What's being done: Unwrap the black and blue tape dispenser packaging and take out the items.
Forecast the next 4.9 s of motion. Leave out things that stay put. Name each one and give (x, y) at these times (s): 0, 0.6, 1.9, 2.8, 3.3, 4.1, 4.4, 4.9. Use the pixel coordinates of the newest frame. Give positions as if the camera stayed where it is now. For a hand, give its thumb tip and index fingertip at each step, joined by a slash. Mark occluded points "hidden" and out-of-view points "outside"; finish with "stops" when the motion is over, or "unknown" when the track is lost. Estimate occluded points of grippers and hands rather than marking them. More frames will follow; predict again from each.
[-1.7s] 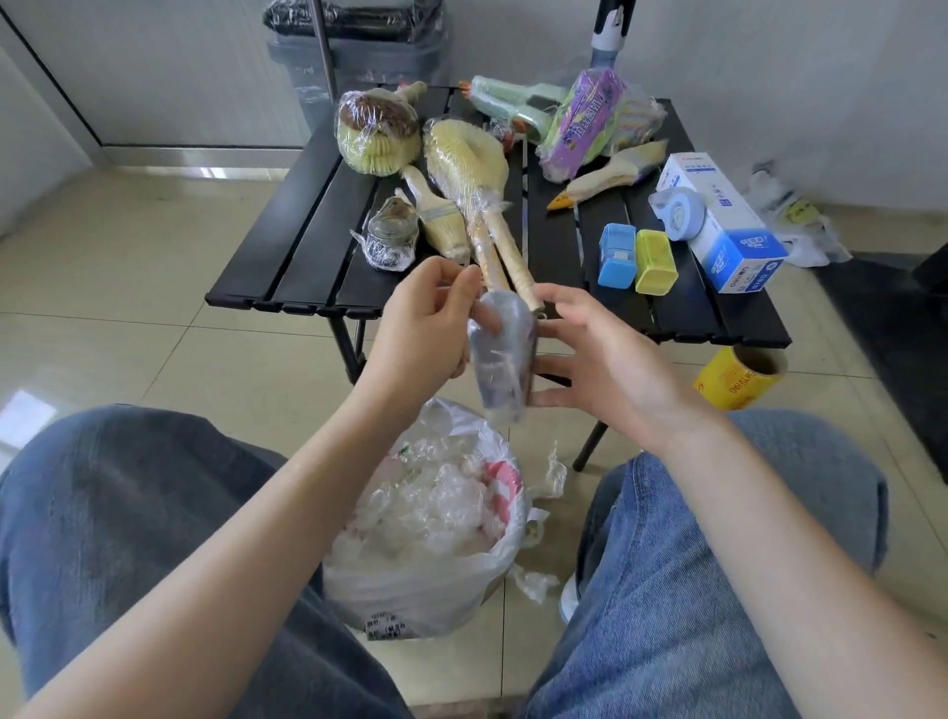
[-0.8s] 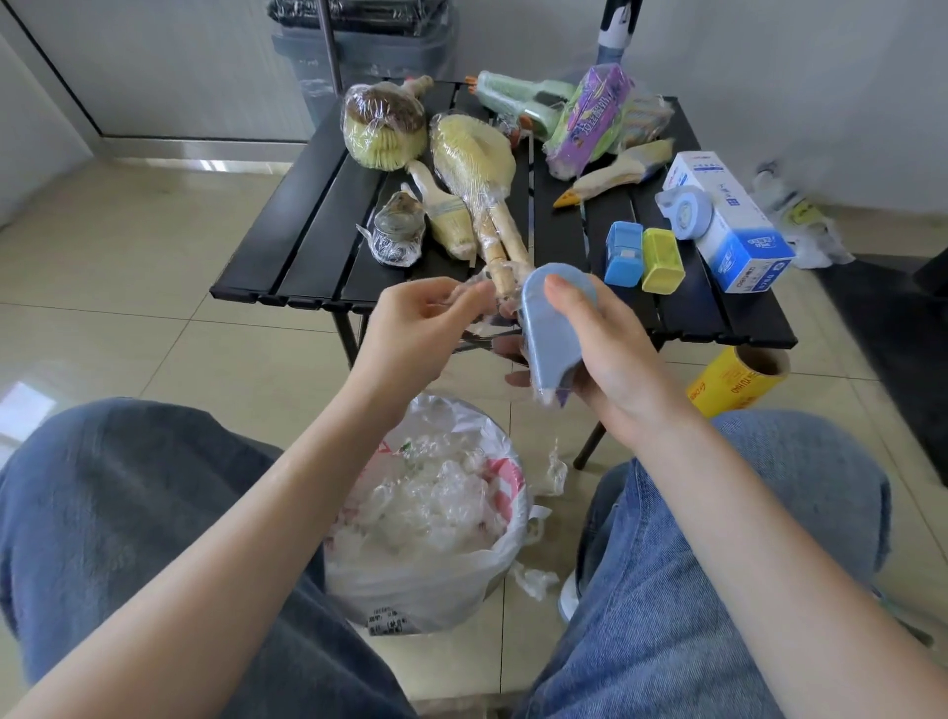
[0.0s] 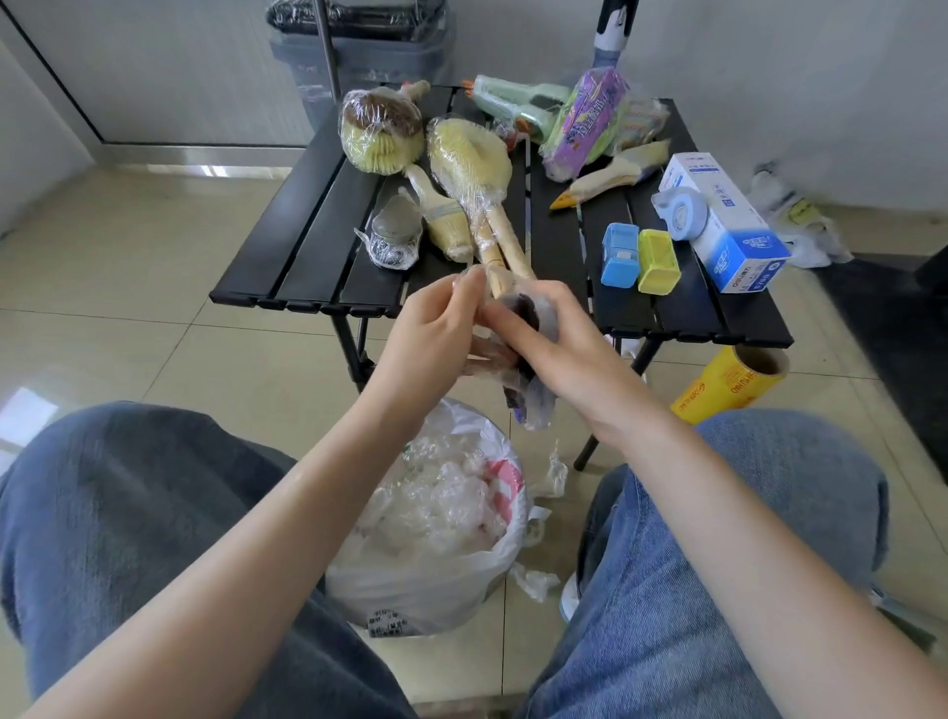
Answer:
light blue correction tape dispenser: (544, 356) (560, 342) (511, 308) (508, 308) (504, 290) (548, 278) stops
black and purple correction tape dispenser: (518, 348) (526, 330) (549, 305) (544, 311) (543, 290) (585, 286) stops
small piece of clear cling film: (507, 341) (473, 316) (486, 313) (487, 314) (486, 300) (526, 293) stops
left hand: (479, 268)/(507, 314) (440, 237)/(502, 313) (512, 380)/(509, 372) (516, 393)/(504, 404) (537, 384)/(527, 389) (506, 330)/(514, 312) (533, 352)/(515, 353) (533, 349)/(520, 338)
right hand: (492, 299)/(496, 287) (509, 301)/(505, 288) (549, 272)/(540, 247) (538, 279)/(536, 240) (533, 266)/(539, 223) (590, 256)/(588, 248) (586, 252)/(590, 247) (593, 250)/(601, 240)

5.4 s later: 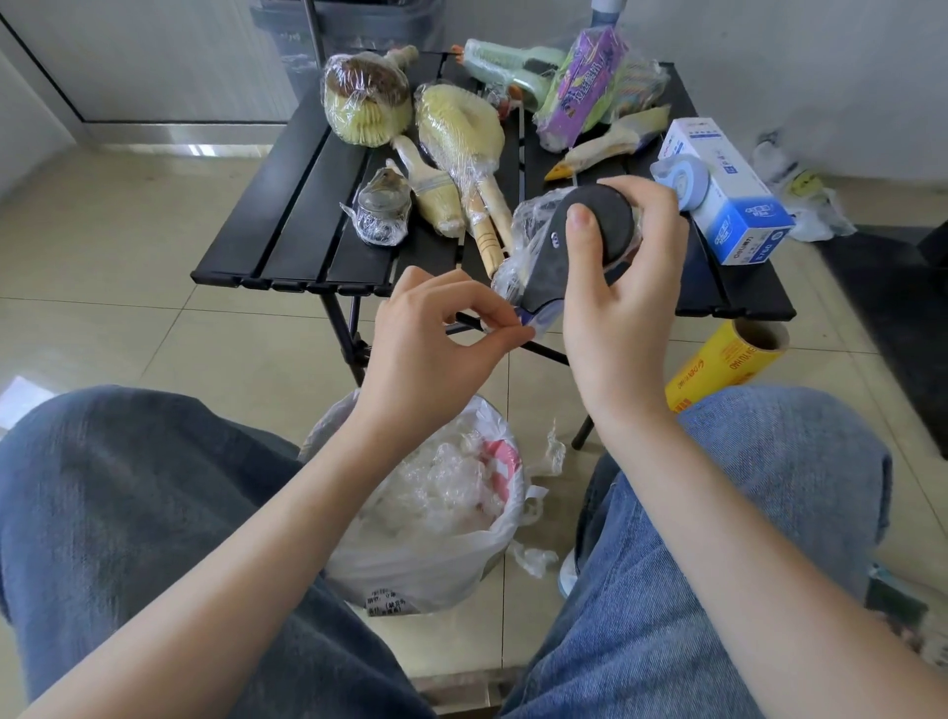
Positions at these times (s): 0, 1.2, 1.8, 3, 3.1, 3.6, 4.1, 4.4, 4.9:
light blue correction tape dispenser: (533, 237) (520, 273) (520, 308) (533, 264) (531, 255) (544, 229) (557, 211) (544, 174) (559, 179)
black and purple correction tape dispenser: (575, 245) (559, 279) (556, 315) (565, 313) (561, 306) (562, 291) (580, 272) (585, 230) (605, 159)
small piece of clear cling film: (521, 264) (501, 284) (497, 256) (460, 279) (466, 289) (502, 329) (486, 267) (486, 244) hidden
left hand: (532, 324)/(518, 326) (509, 239)/(500, 289) (483, 227)/(477, 268) (428, 257)/(463, 231) (424, 277)/(486, 246) (470, 315)/(507, 307) (487, 214)/(503, 248) (543, 161)/(513, 152) (561, 171)/(533, 175)
right hand: (584, 210)/(596, 195) (571, 242)/(552, 217) (502, 252)/(477, 252) (543, 255)/(531, 264) (543, 245)/(525, 250) (559, 224)/(525, 227) (566, 181)/(535, 205) (599, 131)/(574, 162) (604, 100)/(604, 113)

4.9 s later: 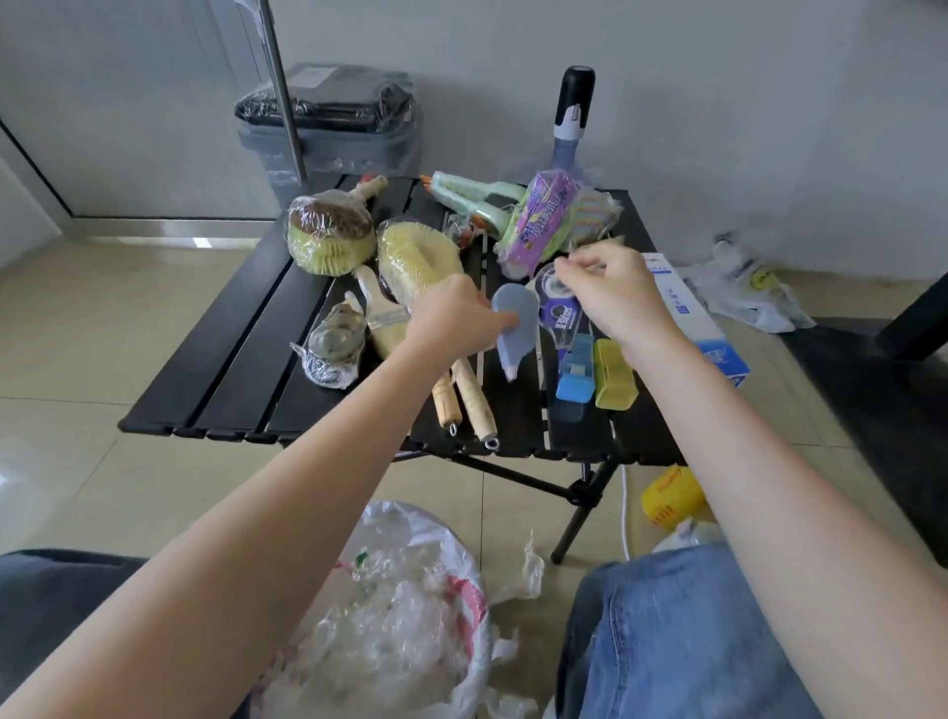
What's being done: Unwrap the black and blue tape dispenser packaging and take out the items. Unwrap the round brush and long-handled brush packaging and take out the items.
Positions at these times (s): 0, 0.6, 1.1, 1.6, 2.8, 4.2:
light blue correction tape dispenser: (514, 323) (524, 351) (524, 351) (524, 351) hidden hidden
black and purple correction tape dispenser: (558, 304) (527, 333) stops
pair of wooden-handled yellow brushes: (430, 293) (430, 293) (430, 293) (430, 293) (405, 274) (468, 308)
large piece of clear cling film: (419, 262) (419, 262) (419, 262) (419, 262) (391, 225) (459, 257)
left hand: (516, 313)/(488, 318) (479, 282)/(479, 311) (374, 338)/(415, 324) (347, 515)/(365, 484) (429, 320)/(376, 304) (451, 412)/(458, 437)
right hand: (554, 254)/(556, 262) (519, 296)/(537, 310) (485, 300)/(481, 304) (393, 450)/(382, 427) (427, 442)/(444, 394) (459, 436)/(436, 424)

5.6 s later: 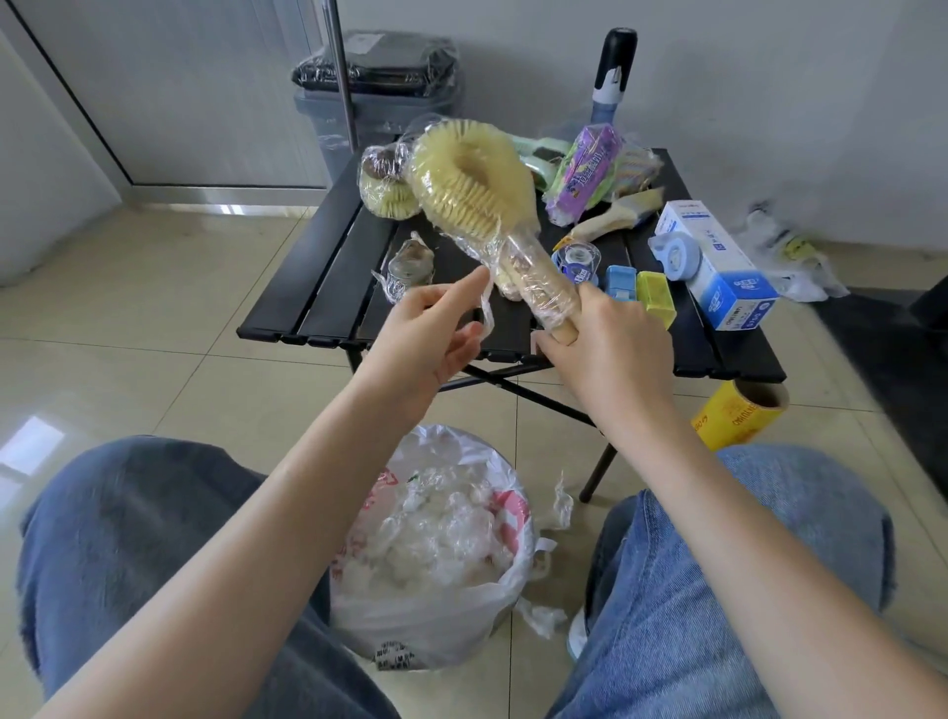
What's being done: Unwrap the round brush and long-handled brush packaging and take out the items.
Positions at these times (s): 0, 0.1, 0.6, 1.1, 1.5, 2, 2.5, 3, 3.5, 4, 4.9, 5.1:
pair of wooden-handled yellow brushes: (501, 230) (496, 229) (514, 230) (523, 238) (530, 242) (539, 225) (549, 249) (536, 256) (482, 300) (508, 304) (518, 306) (512, 319)
large piece of clear cling film: (483, 208) (478, 204) (483, 181) (486, 188) (488, 191) (484, 184) (489, 190) (494, 241) (445, 285) (483, 290) (529, 281) (535, 284)
left hand: (487, 268)/(478, 292) (491, 252)/(494, 291) (487, 262)/(499, 263) (442, 231)/(450, 233) (435, 201)/(451, 226) (453, 180)/(481, 229) (419, 185)/(436, 209) (440, 203)/(453, 236) (463, 313)/(440, 364) (430, 246)/(454, 281) (449, 321)/(432, 294) (445, 315)/(427, 294)
right hand: (537, 321)/(573, 311) (536, 319)/(571, 307) (503, 304)/(494, 315) (520, 294)/(526, 309) (529, 311)/(536, 304) (532, 296)/(532, 291) (547, 324)/(551, 312) (546, 329)/(592, 325) (550, 363)/(581, 340) (586, 362)/(606, 349) (592, 404)/(600, 400) (587, 418)/(596, 412)

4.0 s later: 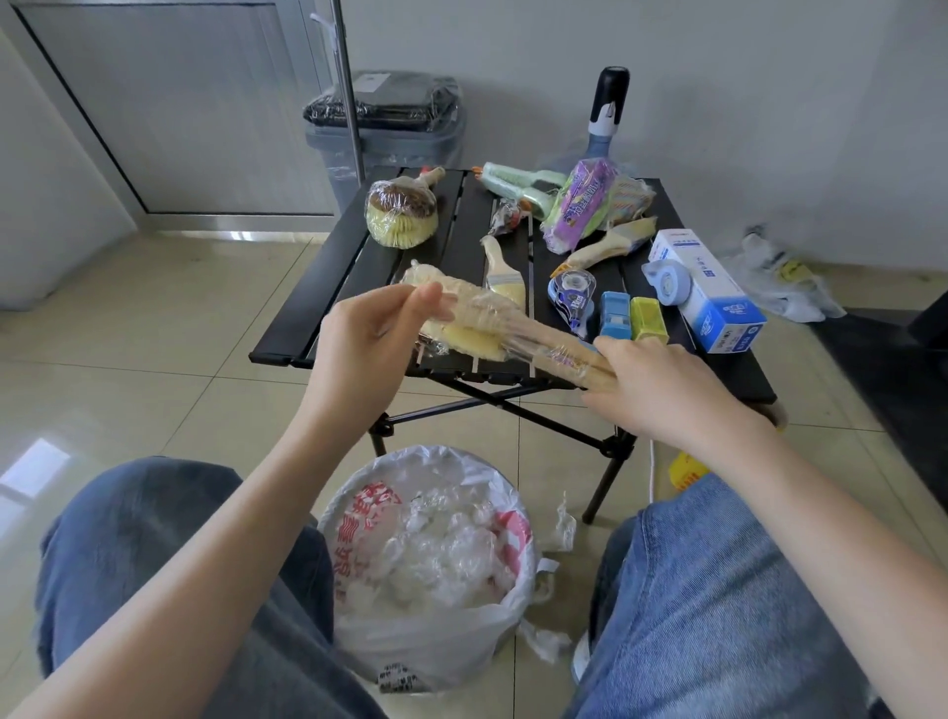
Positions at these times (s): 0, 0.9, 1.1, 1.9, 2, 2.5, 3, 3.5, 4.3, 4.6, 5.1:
pair of wooden-handled yellow brushes: (507, 329) (515, 331) (510, 343) (490, 415) (479, 442) (513, 334) (531, 346) (504, 413) (506, 308) (478, 280) (459, 236)
large piece of clear cling film: (481, 319) (526, 308) (533, 310) (495, 361) (480, 356) (500, 397) (458, 385) (408, 331) (442, 528) stops
left hand: (432, 278)/(454, 310) (451, 346)/(434, 320) (446, 340)/(430, 321) (474, 334)/(467, 333) (467, 318)/(456, 334) (492, 433)/(487, 453) (431, 363)/(463, 337) (393, 308)/(407, 283) (455, 502)/(462, 450) (419, 372)/(428, 346) (450, 311)/(433, 259)
right hand: (581, 384)/(600, 372) (588, 424)/(595, 420) (583, 438)/(591, 433) (600, 445)/(599, 448) (600, 450)/(597, 457) (592, 443)/(597, 447) (598, 409)/(608, 413) (631, 435)/(610, 429) (513, 390)/(520, 399) (491, 356)/(491, 351) (457, 290)/(480, 276)

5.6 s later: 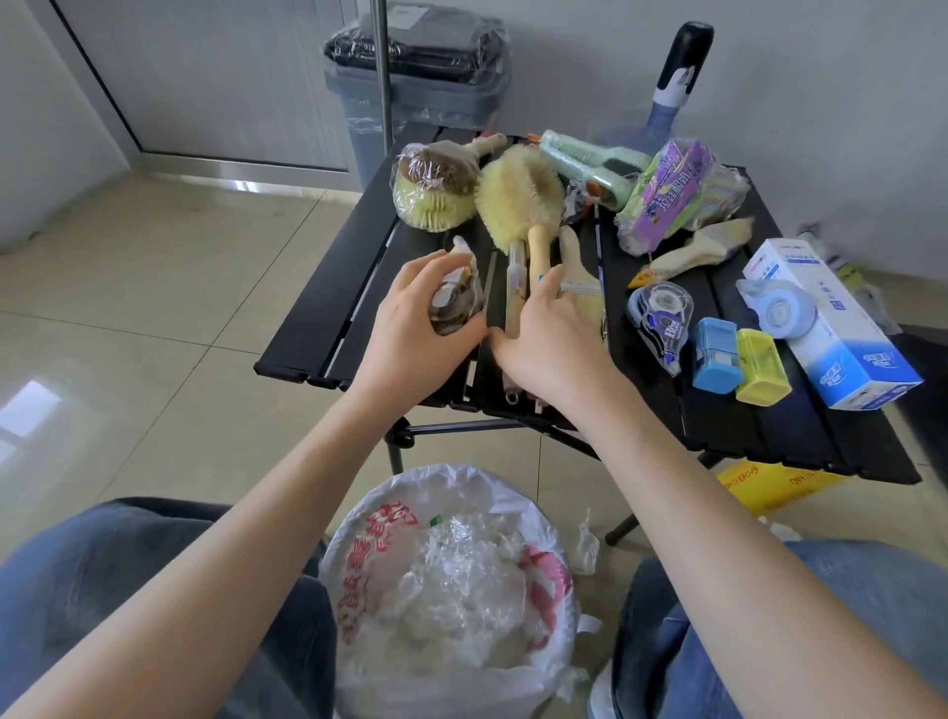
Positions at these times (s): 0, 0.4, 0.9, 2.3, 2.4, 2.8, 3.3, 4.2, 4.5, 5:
wrapped pair of grey and black tape dispensers: (455, 292) (469, 308) (644, 456) (711, 533) (701, 538) (680, 516) (645, 549) (656, 568) (673, 554) (709, 559)
left hand: (480, 313)/(469, 254) (515, 333)/(466, 243) (658, 498)/(607, 333) (655, 508)/(627, 475) (627, 483)/(627, 483) (554, 412)/(577, 446) (621, 467)/(603, 459) (623, 415)/(605, 472) (590, 391)/(558, 448) (542, 382)/(530, 446)
right hand: (490, 319)/(561, 249) (522, 304)/(550, 292) (636, 392)/(583, 370) (704, 476)/(648, 414) (699, 483)/(642, 432) (670, 439)/(625, 435) (626, 477)/(586, 461) (619, 535)/(579, 468) (624, 498)/(604, 462) (682, 475)/(610, 463)

